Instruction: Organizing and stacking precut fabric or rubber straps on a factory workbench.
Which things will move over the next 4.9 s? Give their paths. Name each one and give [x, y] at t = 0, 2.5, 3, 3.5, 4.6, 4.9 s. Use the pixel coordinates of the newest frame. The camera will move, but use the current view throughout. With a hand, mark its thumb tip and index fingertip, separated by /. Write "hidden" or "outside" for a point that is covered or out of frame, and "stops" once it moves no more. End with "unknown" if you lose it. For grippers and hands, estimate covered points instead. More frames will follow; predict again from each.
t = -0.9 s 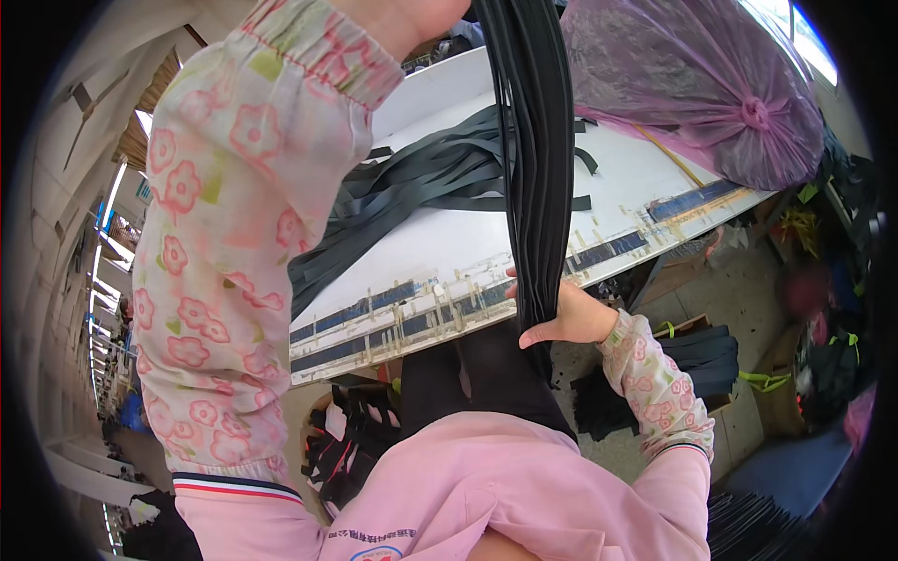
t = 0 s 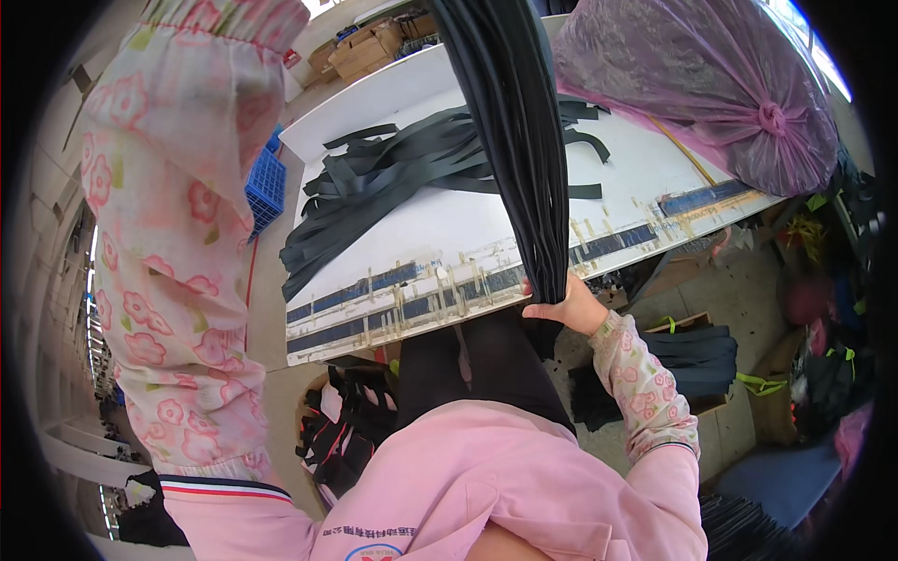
stack of dark straps: [516, 119] [367, 193] [348, 296] [417, 289] [405, 315] [386, 321]
right hand: [526, 318]/[525, 271] [549, 379]/[543, 345] [594, 401]/[592, 372] [662, 250]/[656, 226] [505, 303]/[492, 276] [504, 299]/[487, 272]

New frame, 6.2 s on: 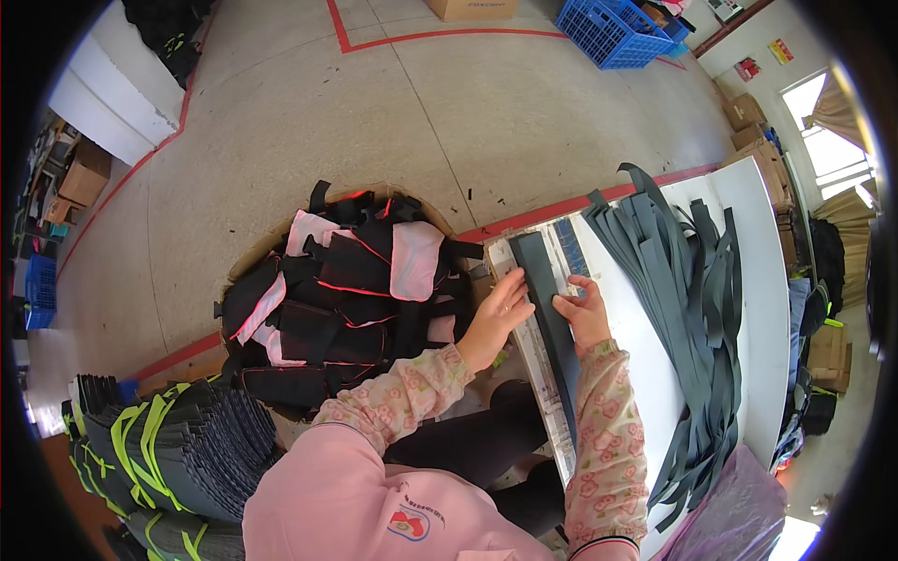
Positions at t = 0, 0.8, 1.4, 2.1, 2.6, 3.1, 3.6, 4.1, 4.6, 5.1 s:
stack of dark straps: [567, 365] [558, 370] [576, 410] [576, 438] [584, 467] [591, 506] [589, 497] stops
left hand: [532, 309]/[525, 271] [548, 291]/[552, 285] [534, 271]/[538, 268] [535, 274]/[537, 270] [555, 413]/[566, 416] [551, 401]/[560, 403] [553, 396]/[561, 399] [552, 394]/[560, 396] stops
right hand: [554, 300]/[569, 280] [548, 296]/[563, 283] [572, 471]/[592, 450] [575, 484]/[593, 471] [566, 478]/[596, 467] [583, 557]/[613, 555] [580, 555]/[602, 543] [582, 549]/[600, 540] [590, 541]/[616, 534] [616, 537]/[609, 535]

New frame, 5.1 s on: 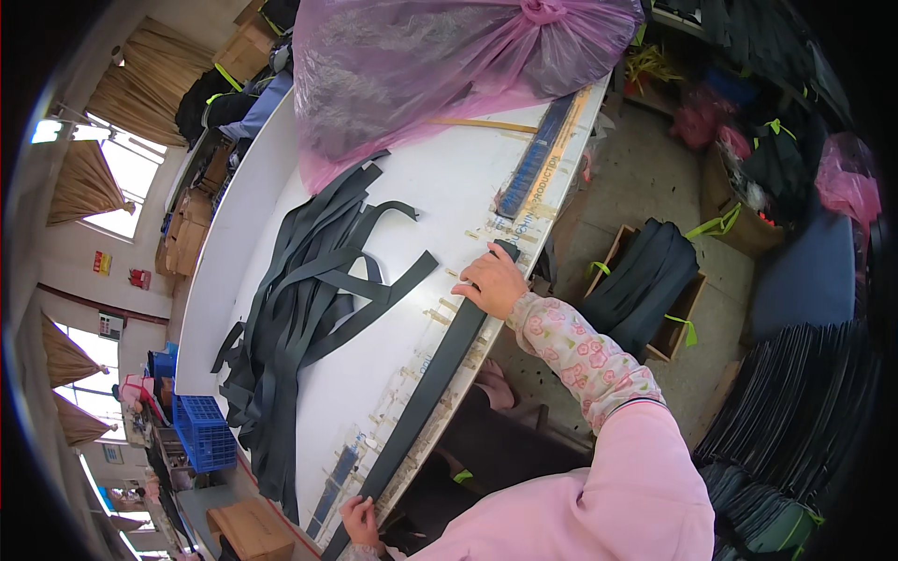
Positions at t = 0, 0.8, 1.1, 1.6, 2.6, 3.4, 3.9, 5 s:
stack of dark straps: [432, 386] [400, 453] [386, 473] [378, 486] [382, 475] [406, 444] [408, 441] [379, 484]
small white marking chalk: hidden [375, 421] [388, 420] [380, 484] [401, 437] [421, 432] [424, 429] [386, 487]
left hand: [373, 507]/[371, 505] [386, 499]/[382, 492] [387, 496]/[382, 491] [388, 496]/[380, 494] [387, 495]/[382, 496] [386, 498]/[380, 498] [387, 496]/[381, 496] [384, 491]/[372, 488]
right hand: [456, 291]/[469, 284] [383, 428]/[380, 416] [397, 426]/[394, 414] [385, 487]/[378, 480] [399, 435]/[400, 431] [424, 427]/[420, 425] [425, 426]/[425, 424] [385, 486]/[385, 481]

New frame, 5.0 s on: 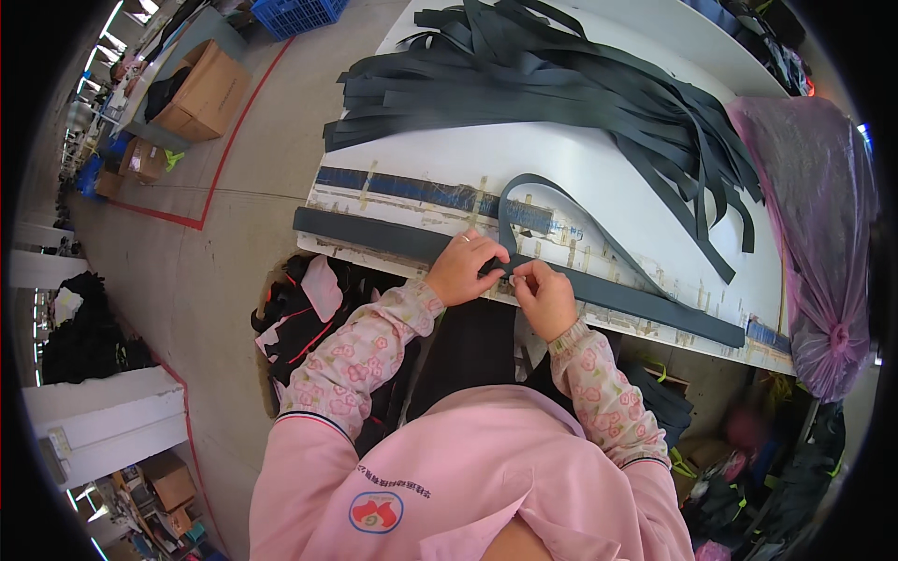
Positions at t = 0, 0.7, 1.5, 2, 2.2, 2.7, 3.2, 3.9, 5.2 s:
stack of dark straps: [512, 268] [544, 275] [568, 280] [599, 286] [572, 283] [519, 268] [553, 277] [574, 281] [514, 268]
small white marking chalk: [515, 279] [620, 297] [617, 310] [544, 292] [532, 265] [512, 279] [622, 308] [548, 328] [509, 277]
left hand: [501, 274]/[502, 260] [502, 276]/[502, 260] [494, 276]/[492, 259] [480, 256]/[486, 246] [484, 260]/[495, 259] [500, 273]/[505, 262] [498, 281]/[499, 262] [490, 272]/[493, 255] [499, 272]/[509, 259]
right hand: [517, 278]/[520, 275] [625, 294]/[625, 294] [624, 305]/[625, 304] [546, 299]/[542, 270] [537, 267]/[537, 254] [515, 279]/[516, 274] [627, 310]/[626, 308] [553, 330]/[547, 303] [511, 278]/[512, 274]

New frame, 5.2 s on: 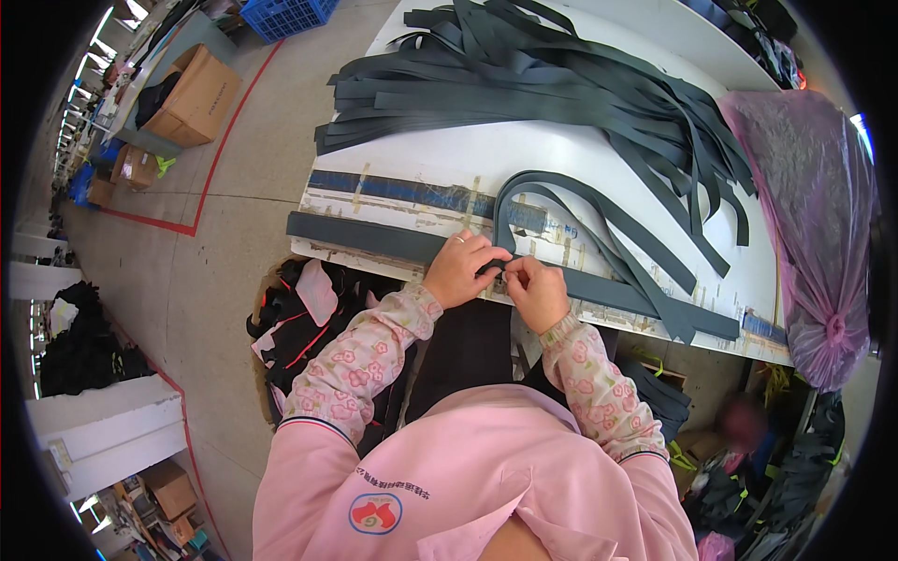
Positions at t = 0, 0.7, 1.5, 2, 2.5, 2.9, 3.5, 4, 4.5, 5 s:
stack of dark straps: [512, 266] [596, 281] [561, 275] [559, 274] [556, 274] [534, 275] [553, 272] [554, 275] [525, 267] [515, 265]
small white marking chalk: [507, 276] [538, 257] [614, 295] [613, 299] [615, 301] [576, 310] [542, 320] [583, 238] [531, 273] [509, 275]
left hand: [497, 271]/[507, 258] [473, 258]/[482, 245] [480, 262]/[487, 250] [488, 264]/[498, 254] [491, 267]/[499, 253] [500, 283]/[506, 262] [502, 269]/[510, 253] [479, 258]/[497, 253] [499, 268]/[514, 252] [498, 270]/[513, 252]
right hand: [509, 277]/[510, 273] [539, 268]/[538, 262] [618, 297]/[618, 293] [617, 299]/[617, 297] [622, 302]/[621, 298] [581, 308]/[581, 309] [543, 324]/[540, 308] [582, 246]/[582, 222] [532, 273]/[533, 269] [512, 276]/[513, 272]

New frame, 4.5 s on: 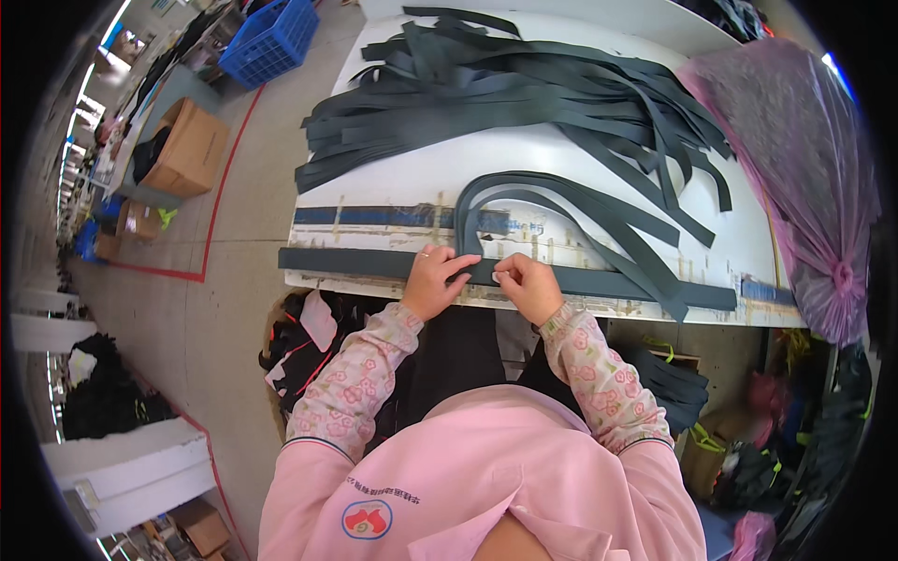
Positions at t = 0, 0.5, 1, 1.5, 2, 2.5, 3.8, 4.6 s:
stack of dark straps: [491, 273] [480, 273] [502, 276] [526, 276] [524, 277] [548, 277] [478, 273] [478, 273]
small white marking chalk: [497, 278] [476, 284] [542, 282] [585, 292] [582, 297] [531, 301] [481, 281] [477, 283]
left hand: [466, 278]/[477, 261] [466, 280]/[476, 261] [466, 280]/[478, 263] [458, 280]/[470, 263] [456, 280]/[467, 263] [452, 286]/[455, 263] [467, 281]/[478, 259] [469, 280]/[481, 260]
right hand: [497, 278]/[498, 274] [478, 284]/[479, 280] [546, 280]/[545, 278] [591, 291]/[590, 291] [587, 292]/[587, 292] [537, 308]/[533, 300] [484, 283]/[489, 273] [479, 282]/[485, 278]

